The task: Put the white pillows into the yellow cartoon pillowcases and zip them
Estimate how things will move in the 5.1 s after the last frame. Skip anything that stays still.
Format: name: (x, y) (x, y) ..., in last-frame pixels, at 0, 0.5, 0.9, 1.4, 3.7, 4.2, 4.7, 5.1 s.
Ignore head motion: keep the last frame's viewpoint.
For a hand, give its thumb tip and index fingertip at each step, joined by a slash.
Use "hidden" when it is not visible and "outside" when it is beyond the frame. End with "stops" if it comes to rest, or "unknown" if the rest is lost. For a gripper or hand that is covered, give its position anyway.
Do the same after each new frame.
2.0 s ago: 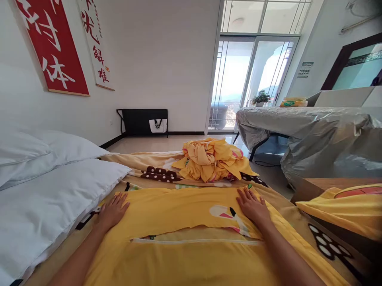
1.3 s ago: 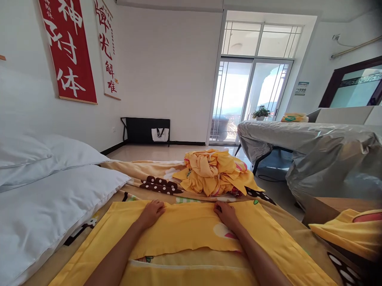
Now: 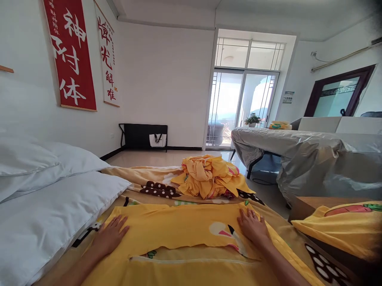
yellow cartoon pillowcase: (191, 258) (191, 258) (191, 258) (191, 258) (191, 258) (191, 258) (194, 267) (192, 265)
left hand: (126, 227)/(125, 218) (197, 224)/(198, 216) (197, 226)/(196, 216) (197, 226)/(199, 216) unknown
right hand: (242, 218)/(239, 211) (219, 217)/(216, 209) (226, 253)/(218, 237) (234, 242)/(232, 249) outside outside/(186, 284) outside outside

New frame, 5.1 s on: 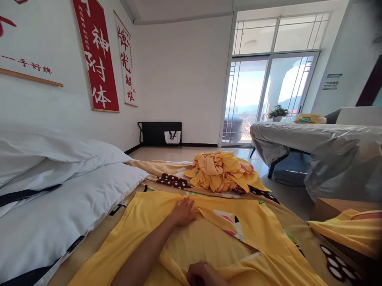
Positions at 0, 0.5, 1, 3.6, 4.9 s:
yellow cartoon pillowcase: (200, 245) (191, 254) (194, 253) outside outside
white pillow: (69, 211) (69, 211) (37, 207) (329, 239) (335, 259)
left hand: (195, 219)/(193, 204) (86, 218)/(84, 197) (64, 168)/(67, 171) (194, 179)/(193, 183) (180, 197)/(183, 197)
right hand: outside outside (186, 285)/outside (251, 267)/(244, 242) (194, 226)/(188, 210)

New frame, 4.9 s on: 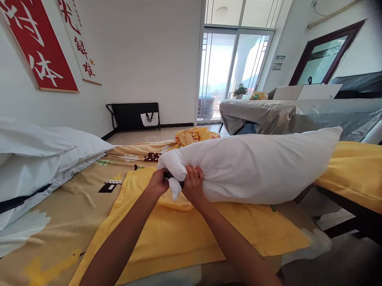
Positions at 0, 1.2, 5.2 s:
yellow cartoon pillowcase: (188, 230) (188, 230) (160, 213)
white pillow: (251, 167) (222, 165) (226, 182)
left hand: (172, 161)/(174, 161) (172, 182)/(171, 171) (160, 188)/(157, 187)
right hand: (184, 175)/(179, 167) (190, 152)/(189, 148) (168, 196)/(162, 194)

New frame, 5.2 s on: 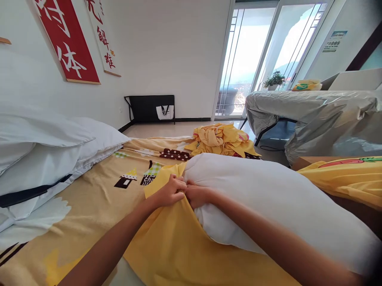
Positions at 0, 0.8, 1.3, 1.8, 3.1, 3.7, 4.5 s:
yellow cartoon pillowcase: (182, 234) (193, 243) (192, 244) (200, 256) (175, 210) (170, 234) (175, 228)
white pillow: (272, 203) (280, 206) (285, 208) (287, 220) (274, 211) (269, 214) (260, 210)
left hand: (180, 198)/(177, 197) (202, 201)/(195, 203) (201, 197)/(196, 201) (193, 214)/(198, 202) (159, 185)/(158, 183) (151, 220)/(152, 222) (158, 174)/(155, 180)
right hand: (188, 207)/(180, 203) (207, 204)/(204, 208) (222, 212)/(208, 206) (222, 235)/(205, 221) (189, 190)/(192, 194) (192, 194)/(191, 195) (191, 186)/(185, 179)

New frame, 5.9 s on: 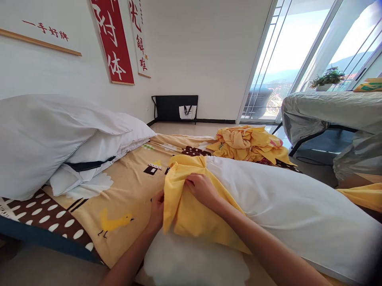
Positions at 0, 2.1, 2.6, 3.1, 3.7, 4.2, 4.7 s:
yellow cartoon pillowcase: (194, 205) (190, 207) (200, 204) (199, 206) (207, 199) (217, 190) (207, 190)
white pillow: (284, 214) (279, 214) (273, 211) (281, 214) (310, 224) (309, 211) (308, 221)
right hand: (187, 180)/(187, 188) (184, 170)/(182, 173) (186, 209)/(180, 206) (186, 217)/(178, 217) (234, 215)/(242, 219) (254, 209)/(246, 205) unknown

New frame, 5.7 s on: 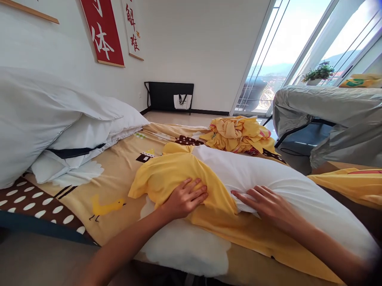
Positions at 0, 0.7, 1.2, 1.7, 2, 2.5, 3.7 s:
yellow cartoon pillowcase: (188, 187) (186, 185) (184, 194) (184, 189) (180, 196) (182, 196) (178, 194)
white pillow: (278, 197) (273, 197) (260, 199) (263, 196) (253, 200) (254, 197) (251, 197)
left hand: (205, 205)/(209, 197) (224, 191)/(225, 196) (202, 222)/(202, 208) (235, 215)/(234, 216) (217, 236)/(216, 230) (155, 179)/(155, 179) (152, 174)/(153, 175)
right hand: (253, 199)/(233, 191) (220, 189)/(218, 191) (250, 233)/(239, 208) (234, 203)/(229, 208) (237, 225)/(226, 219) (194, 194)/(197, 196) (155, 191)/(156, 189)

